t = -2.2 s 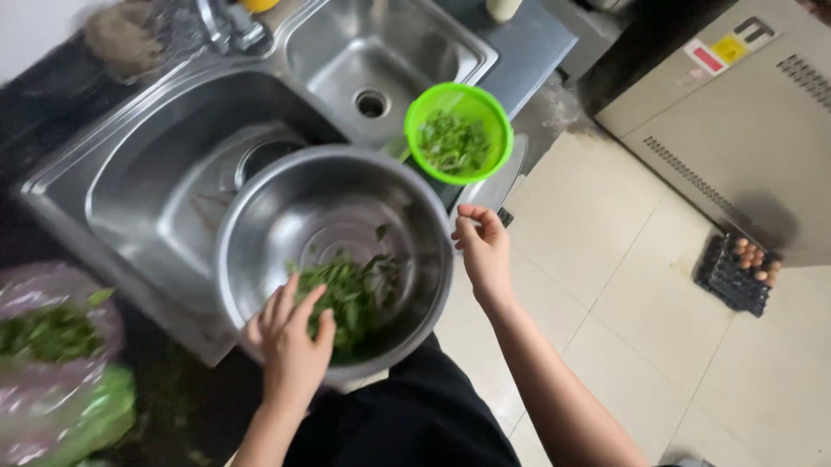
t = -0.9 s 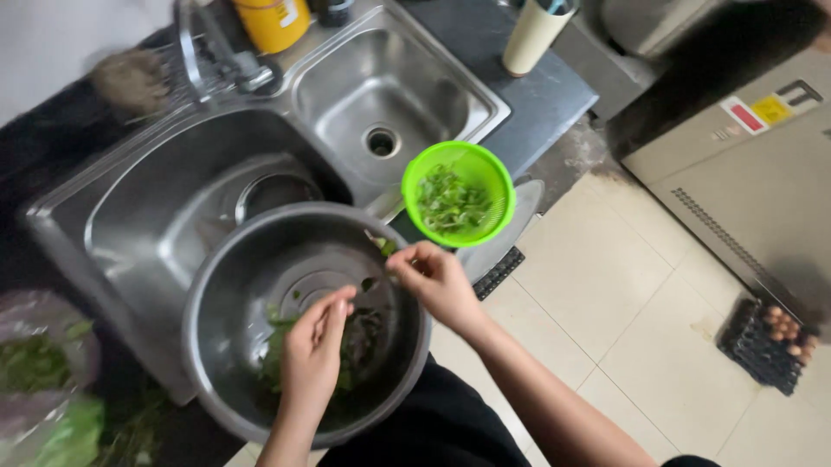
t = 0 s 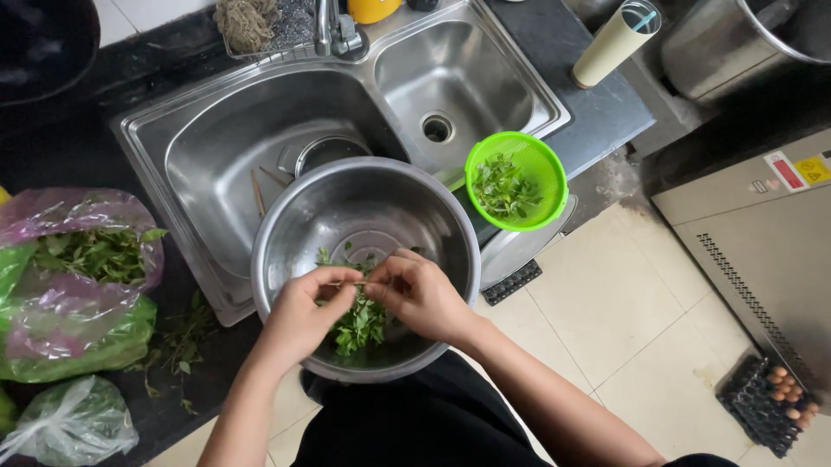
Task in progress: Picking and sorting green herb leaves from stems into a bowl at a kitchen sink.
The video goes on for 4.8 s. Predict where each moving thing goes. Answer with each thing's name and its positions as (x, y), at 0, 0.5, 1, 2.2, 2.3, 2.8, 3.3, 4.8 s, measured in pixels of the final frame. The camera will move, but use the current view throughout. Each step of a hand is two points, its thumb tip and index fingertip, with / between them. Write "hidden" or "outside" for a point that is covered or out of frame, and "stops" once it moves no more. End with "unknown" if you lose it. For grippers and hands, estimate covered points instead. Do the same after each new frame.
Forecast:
leafy herb sprig: (360, 283) (371, 263) (368, 274) hidden hidden hidden hidden hidden
leafy herb sprig: hidden hidden hidden hidden hidden hidden (501, 189) (355, 271)
left hand: (355, 295)/(362, 281) (343, 274)/(345, 253) (366, 288)/(373, 276) (360, 295)/(344, 266) (363, 291)/(357, 274) (382, 288)/(375, 275) (383, 294)/(378, 281) (347, 276)/(360, 280)
right hand: (369, 293)/(372, 286) (383, 262)/(372, 264) (380, 277)/(373, 276) (235, 319)/(208, 295) (286, 286)/(269, 274) (514, 181)/(514, 175) (502, 190)/(510, 191) (362, 267)/(364, 268)

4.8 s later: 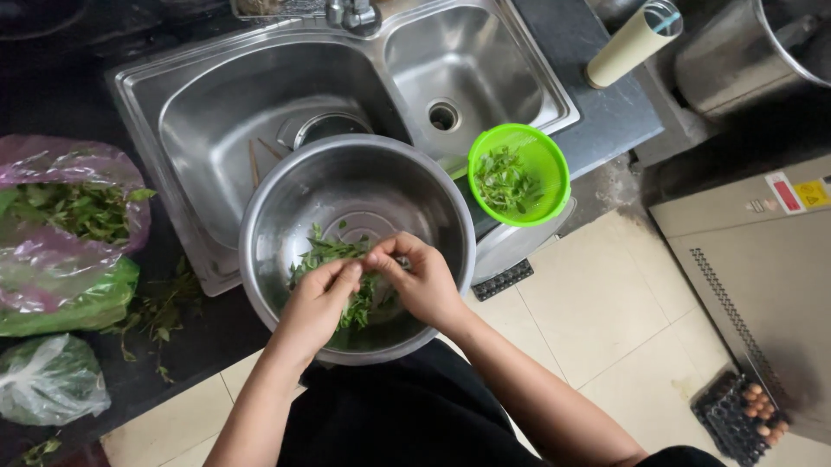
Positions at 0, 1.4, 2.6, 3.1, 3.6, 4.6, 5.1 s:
leafy herb sprig: hidden hidden (522, 188) (405, 229) (369, 238) (381, 231) (349, 245)
left hand: (356, 267)/(368, 272) (370, 285)/(361, 260) (370, 299)/(370, 281) (402, 251)/(389, 214) (336, 238)/(338, 227) (344, 247)/(341, 242) (296, 229)/(298, 224)
right hand: (373, 260)/(375, 261) (181, 360)/(160, 331) (531, 191)/(528, 186) (426, 235)/(422, 226) (402, 243)/(393, 232) (407, 229)/(414, 226) (371, 254)/(382, 255)

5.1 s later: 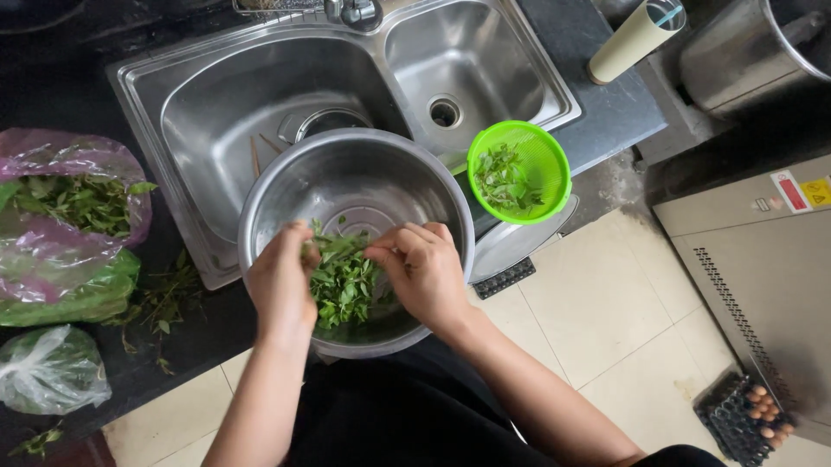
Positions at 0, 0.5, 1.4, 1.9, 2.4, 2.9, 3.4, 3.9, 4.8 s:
leafy herb sprig: (348, 244) (370, 241) (368, 258) hidden hidden hidden hidden hidden hidden
small bunch of herb sprigs: hidden hidden hidden hidden hidden hidden (488, 192) (456, 192) (344, 240)
left hand: (296, 227)/(298, 221) (355, 247)/(353, 216) (353, 267)/(356, 262) (357, 286)/(353, 260) (340, 284)/(337, 271) (323, 281)/(324, 253) (339, 287)/(337, 268) (362, 242)/(365, 236) (340, 247)/(334, 240)
right hand: (369, 253)/(379, 254) (389, 250)/(387, 247) (383, 249)/(386, 248) (372, 207)/(370, 205) (213, 300)/(214, 285) (510, 179)/(512, 176) (480, 200)/(486, 197) (460, 190)/(461, 186) (390, 214)/(392, 208)

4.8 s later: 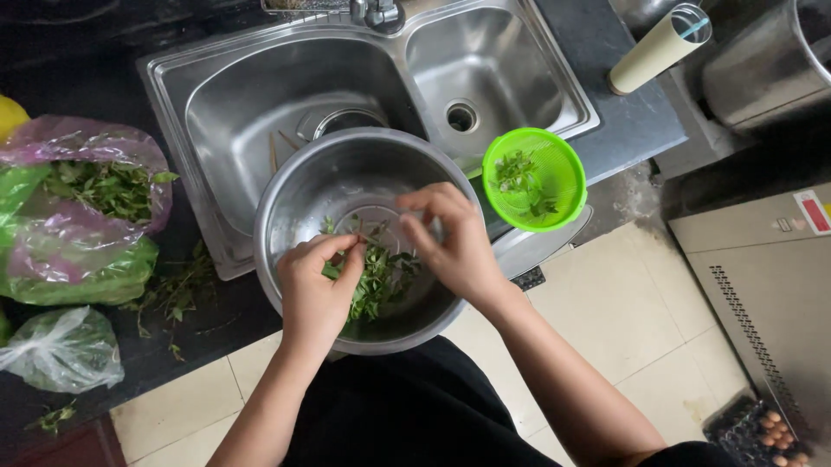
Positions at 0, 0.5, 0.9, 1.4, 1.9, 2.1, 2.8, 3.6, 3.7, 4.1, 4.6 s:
small bunch of herb sprigs: (365, 239) (364, 240) (369, 244) (376, 245) (382, 247) (386, 245) (421, 229) (372, 236) (367, 239) (395, 225) (368, 240)
left hand: (360, 245)/(355, 238) (361, 256)/(357, 249) (368, 264)/(371, 251) (362, 257)/(361, 247) (364, 264)/(364, 254) (361, 261)/(359, 256) (307, 245)/(311, 243) (382, 246)/(382, 239) (378, 252)/(376, 245) (350, 264)/(353, 256) (376, 261)/(368, 242)
right hand: (411, 215)/(413, 209) (378, 245)/(377, 239) (384, 244)/(381, 238) (391, 240)/(392, 238) (406, 237)/(404, 234) (411, 236)/(406, 234) (438, 220)/(436, 222) (392, 243)/(385, 242) (393, 244)/(389, 241) (416, 218)/(416, 216) (384, 244)/(382, 235)

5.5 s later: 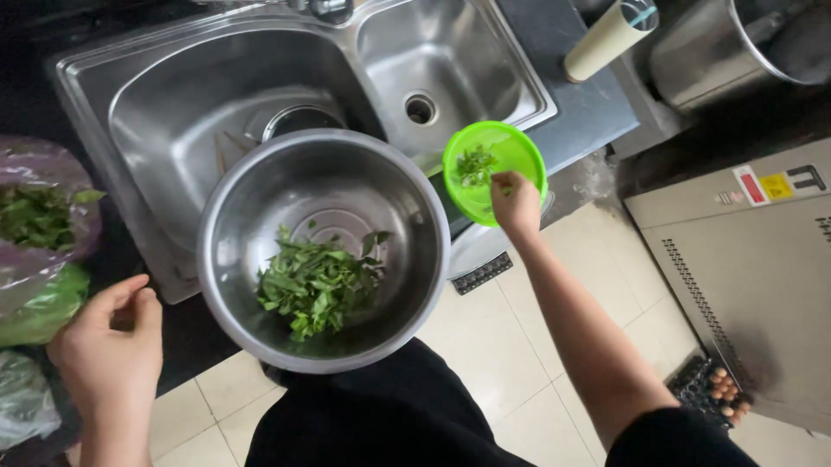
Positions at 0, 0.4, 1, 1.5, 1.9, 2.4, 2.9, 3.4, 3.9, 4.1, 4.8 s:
branching herb sprig: hidden (480, 166) (482, 175) (445, 189) (331, 253) (333, 248) (319, 271) (322, 282) (333, 288) (340, 278) (321, 271)
left hand: (144, 296)/(139, 287) (237, 271)/(234, 264) (296, 288)/(298, 266) (323, 280)/(328, 264) (303, 281)/(283, 240) (307, 294)/(305, 275) (301, 282)/(311, 268) (307, 286)/(313, 276) (331, 301)/(346, 296) (336, 299)/(348, 299) (295, 277)/(304, 271)
right hand: (495, 182)/(494, 177) (497, 171)/(486, 151) (500, 176)/(497, 176) (467, 200)/(457, 204) (356, 266)/(345, 268) (359, 259)/(348, 259) (334, 299)/(332, 294) (350, 317)/(351, 275) (335, 288)/(335, 283) (347, 262)/(344, 264) (329, 272)/(335, 274)

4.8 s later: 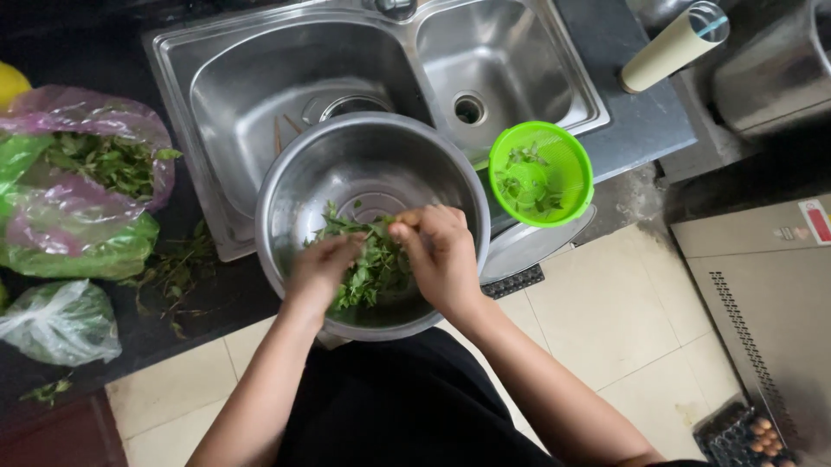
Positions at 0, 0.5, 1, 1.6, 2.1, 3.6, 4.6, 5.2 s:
green plastic colander: (540, 174) (540, 174) (540, 174) (540, 174) (540, 172) (571, 124) (513, 161) (513, 161)
large stainless steel bowl: (373, 226) (373, 226) (373, 226) (373, 226) (373, 226) (373, 226) (376, 208) (323, 210)
green plastic bag: (68, 240) (68, 240) (68, 240) (68, 240) (68, 240) (68, 240) outside outside
left hand: (350, 240)/(358, 237) (381, 265)/(373, 250) (368, 261)/(358, 257) (356, 271)/(353, 255) (367, 271)/(366, 255) (319, 218)/(331, 207) outside outside
right hand: (393, 228)/(398, 231) (226, 301)/(192, 248) (514, 180)/(516, 167) (517, 167)/(529, 149) (576, 189)/(611, 180) (560, 177)/(559, 170) (489, 204)/(506, 198) (166, 254)/(166, 245)

